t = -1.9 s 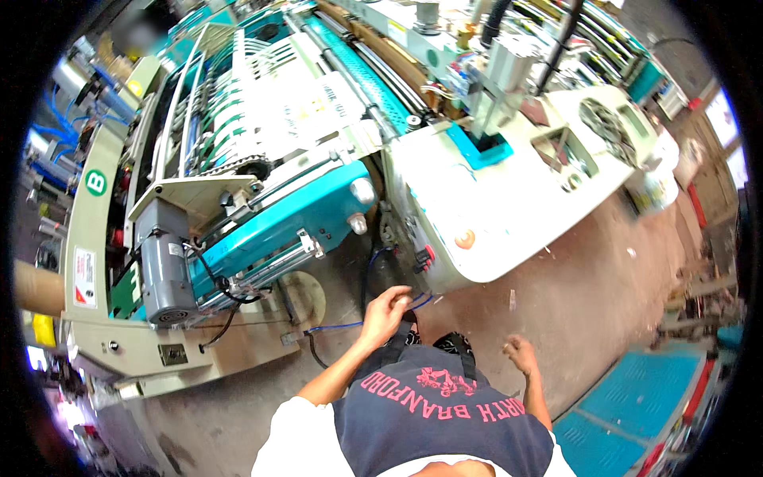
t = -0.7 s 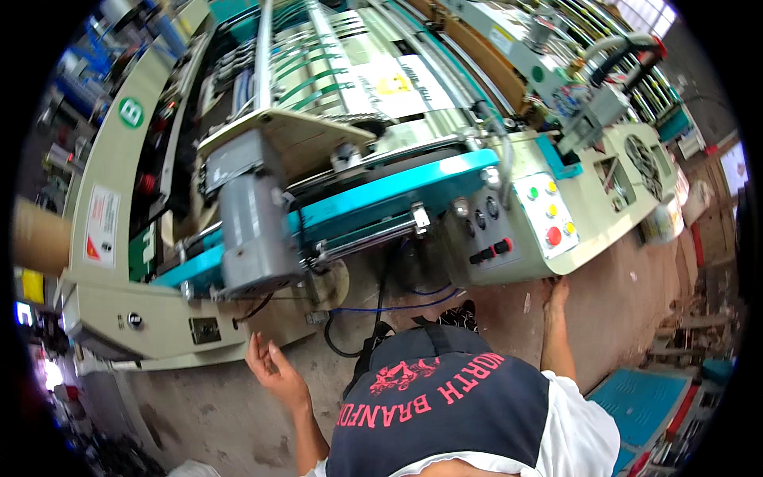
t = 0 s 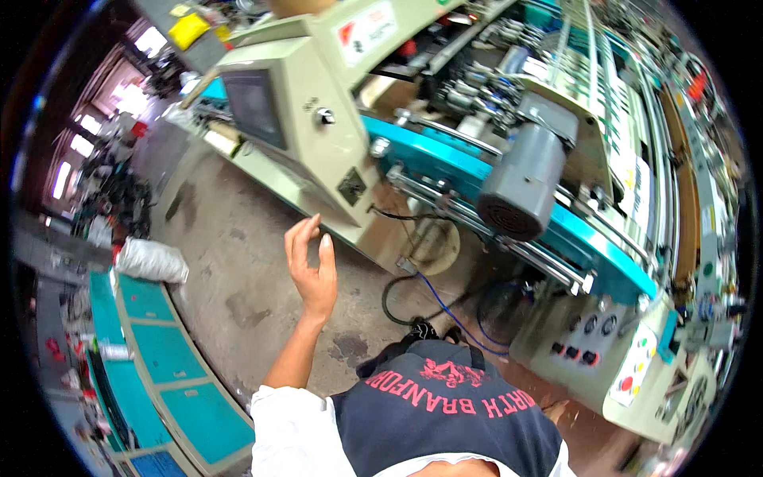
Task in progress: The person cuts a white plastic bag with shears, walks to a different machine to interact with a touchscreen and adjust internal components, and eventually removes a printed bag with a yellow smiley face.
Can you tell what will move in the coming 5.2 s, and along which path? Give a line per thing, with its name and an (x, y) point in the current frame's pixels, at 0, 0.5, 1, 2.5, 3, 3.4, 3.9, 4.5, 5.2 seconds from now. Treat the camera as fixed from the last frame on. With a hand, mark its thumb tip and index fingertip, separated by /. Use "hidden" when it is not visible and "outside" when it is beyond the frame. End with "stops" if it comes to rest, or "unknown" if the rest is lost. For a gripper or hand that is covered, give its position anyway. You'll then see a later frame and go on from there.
left hand: (325, 240)/(318, 219) (267, 143)/(250, 128) (256, 136)/(245, 114) (382, 289)/(381, 265) (392, 277)/(398, 256) (482, 255)/(488, 226) (504, 236)/(510, 213) (507, 237)/(507, 216) (491, 241)/(487, 230)
right hand: (576, 391)/(567, 383) (550, 362)/(540, 360) (499, 363)/(487, 365) (517, 356)/(507, 359) (503, 337)/(501, 343) (507, 278)/(500, 274) (507, 240)/(495, 235) (499, 238)/(491, 232) (499, 238)/(494, 232)

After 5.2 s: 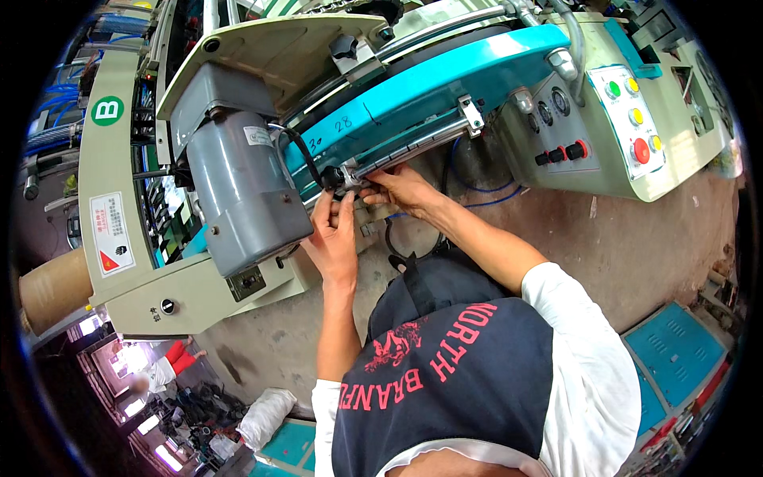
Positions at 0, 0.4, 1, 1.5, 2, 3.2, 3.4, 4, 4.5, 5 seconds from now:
black clamp knob on short-rail slider: (333, 178) (333, 178) (345, 172) (346, 172) (347, 168) (360, 157) hidden hidden hidden hidden
left hand: (348, 196)/(337, 190) (353, 193)/(344, 187) (364, 188)/(355, 181) (366, 185)/(356, 177) (367, 177)/(361, 171) (374, 170)/(364, 164) (373, 168)/(368, 160) (331, 305)/(329, 298) (308, 333)/(308, 327) (295, 335)/(298, 330)
right hand: (365, 169)/(360, 164) (367, 169)/(361, 165) (376, 165)/(371, 164) (386, 182)/(367, 162) (370, 171)/(365, 151) (361, 169)/(362, 139) (370, 163)/(373, 140) (424, 121)/(413, 98) (446, 95)/(473, 79) (499, 109)/(492, 87)

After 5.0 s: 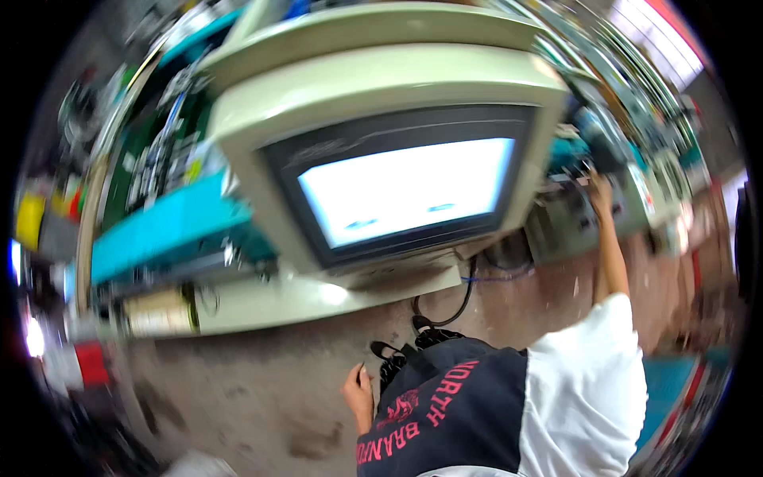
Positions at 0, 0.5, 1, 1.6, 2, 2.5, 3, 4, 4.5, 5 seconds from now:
black clamp knob on long-rail slider: (136, 274) (136, 274) (136, 274) (136, 274) (136, 274) (136, 274) (148, 274) (167, 278) stops
left hand: (363, 369)/(362, 365) (316, 354)/(316, 350) (305, 348)/(304, 346) (311, 355)/(312, 350) (319, 356)/(320, 350) (151, 301)/(141, 292) (145, 282)/(146, 267) (163, 289)/(157, 271) stops
right hand: (589, 181)/(589, 168) (560, 169)/(561, 162) (558, 178)/(563, 160) (559, 177)/(572, 177) (587, 198)/(590, 180) (549, 276)/(547, 283) (200, 320)/(206, 325) (179, 275)/(179, 275) stops

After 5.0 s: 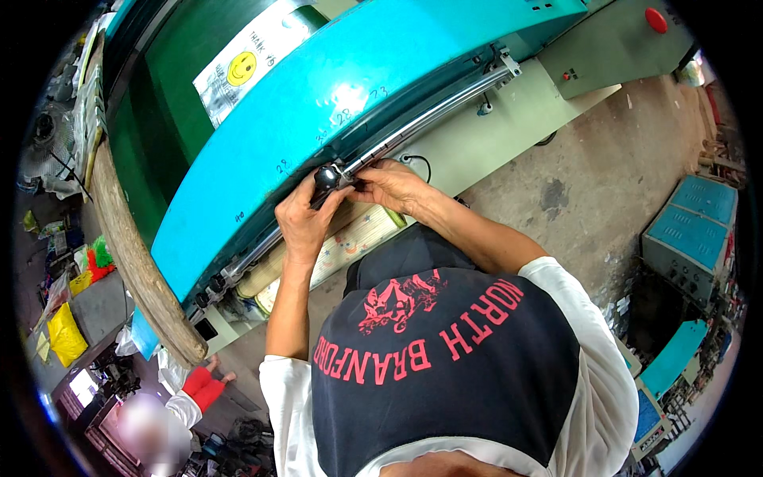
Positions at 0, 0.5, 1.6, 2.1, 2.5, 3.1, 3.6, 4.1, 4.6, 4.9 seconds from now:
black clamp knob on long-rail slider: (328, 178) (343, 175) (334, 178) (330, 178) (329, 177) (326, 179) (332, 175) (340, 177) (347, 173) (349, 167)
left hand: (345, 188)/(324, 171) (353, 185)/(329, 167) (346, 184)/(329, 171) (343, 184)/(327, 174) (345, 185)/(326, 177) (346, 189)/(323, 170) (346, 190)/(330, 172) (359, 182)/(343, 159) (366, 184)/(349, 166) (364, 181)/(344, 161)
right hand: (351, 168)/(342, 165) (361, 169)/(351, 164) (355, 167)/(347, 164) (352, 168)/(343, 165) (353, 167)/(344, 164) (353, 166)/(342, 167) (352, 193)/(323, 180) (359, 172)/(356, 162) (361, 180)/(355, 164) (350, 181)/(358, 155)

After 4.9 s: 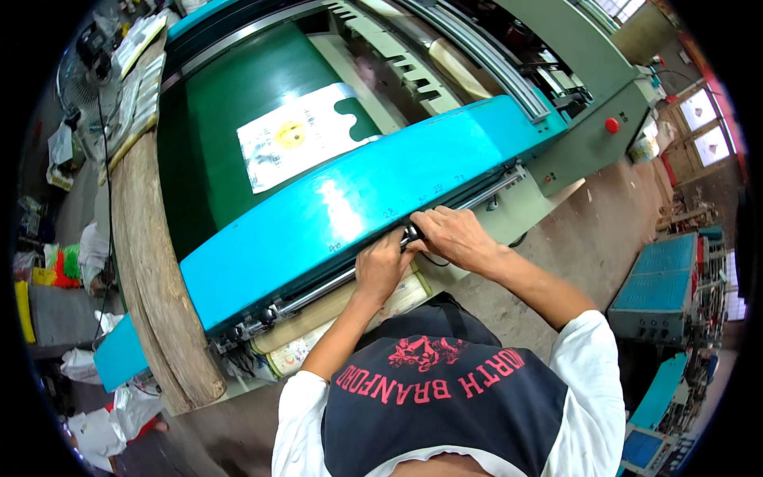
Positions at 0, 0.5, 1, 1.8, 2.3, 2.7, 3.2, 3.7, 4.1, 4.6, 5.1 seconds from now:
black clamp knob on long-rail slider: (412, 233) (416, 229) (429, 250) (372, 247) hidden hidden hidden hidden hidden hidden hidden
left hand: (414, 249)/(401, 230) (410, 252)/(401, 231) (416, 265)/(410, 248) (381, 259)/(363, 243) (406, 231)/(382, 226) (478, 258)/(466, 253) (544, 221)/(537, 227) (566, 228)/(557, 232) (595, 186)/(588, 187) (639, 156)/(636, 154) (633, 121)/(632, 115)
right hand: (415, 243)/(424, 223) (404, 238)/(430, 234) (413, 254)/(436, 246) (420, 273)/(436, 254) (543, 272)/(548, 268) (588, 252)/(588, 251) (622, 258)/(620, 260) (639, 223)/(638, 224) (649, 196)/(648, 198) (651, 171)/(650, 171) (648, 126)/(646, 125)

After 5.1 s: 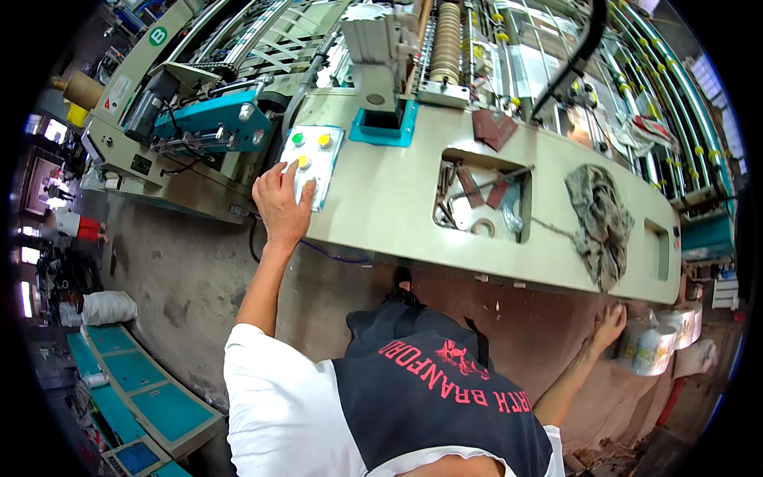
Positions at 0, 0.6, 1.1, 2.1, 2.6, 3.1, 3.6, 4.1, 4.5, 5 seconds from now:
left hand: (306, 183)/(293, 164) (318, 168)/(300, 148) (300, 167)/(292, 153) (289, 199)/(276, 178) (284, 213)/(269, 191) (286, 210)/(274, 185) (294, 206)/(283, 183) (283, 207)/(277, 186) (280, 211)/(273, 189) (287, 204)/(277, 182)
right hand: (617, 305)/(619, 302) (626, 230)/(630, 237) (631, 282)/(634, 291) (629, 298)/(631, 308) stops

